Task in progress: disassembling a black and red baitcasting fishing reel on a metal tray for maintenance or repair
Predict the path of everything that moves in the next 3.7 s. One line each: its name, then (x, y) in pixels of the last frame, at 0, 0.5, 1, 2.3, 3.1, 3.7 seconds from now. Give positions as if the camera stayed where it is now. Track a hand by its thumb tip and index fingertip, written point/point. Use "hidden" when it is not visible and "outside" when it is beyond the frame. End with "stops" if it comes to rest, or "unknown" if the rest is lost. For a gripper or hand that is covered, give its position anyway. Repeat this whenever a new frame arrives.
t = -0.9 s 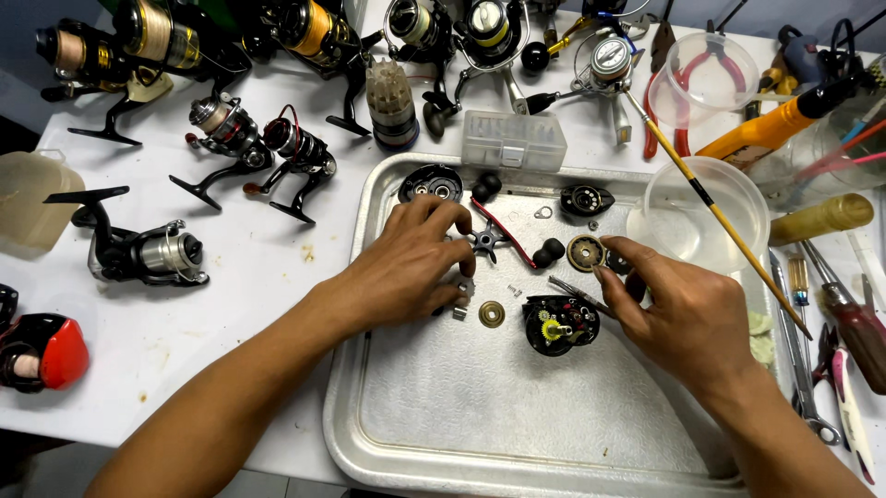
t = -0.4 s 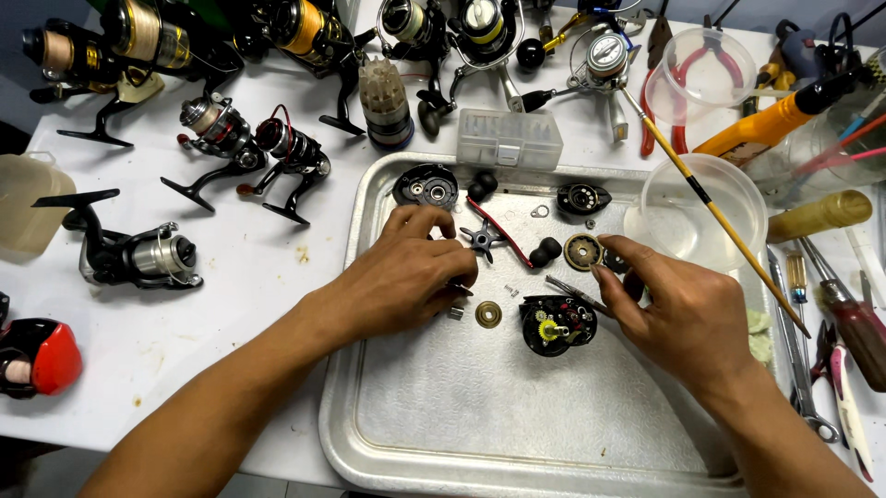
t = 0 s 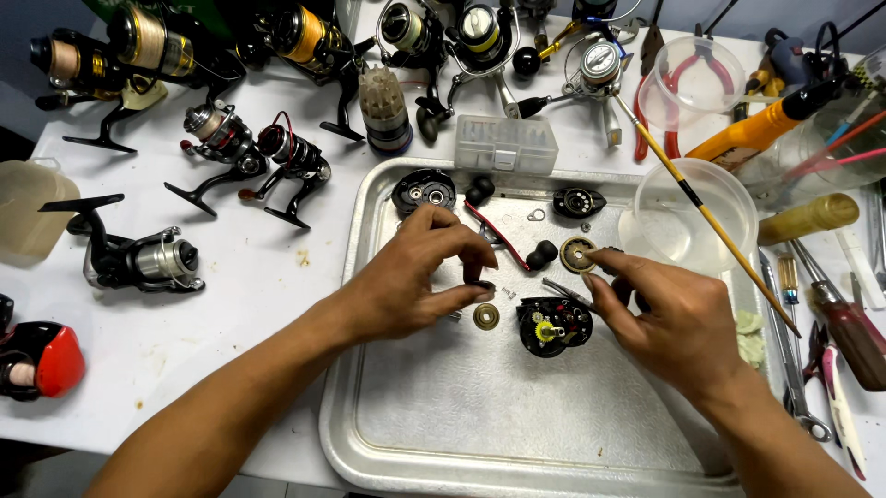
small dark flat washer: (482, 286) (544, 307) (556, 325) (543, 266) (462, 236) hidden
left hand: (487, 301)/(493, 267) (552, 314)/(551, 288) (546, 355)/(548, 292) (503, 248)/(503, 216) (448, 237)/(451, 222) (499, 333)/(507, 294)
right hand: (588, 283)/(593, 255) (559, 322)/(552, 300) (578, 327)/(571, 316) (563, 280)/(562, 266) (468, 280)/(467, 277) (591, 325)/(559, 287)

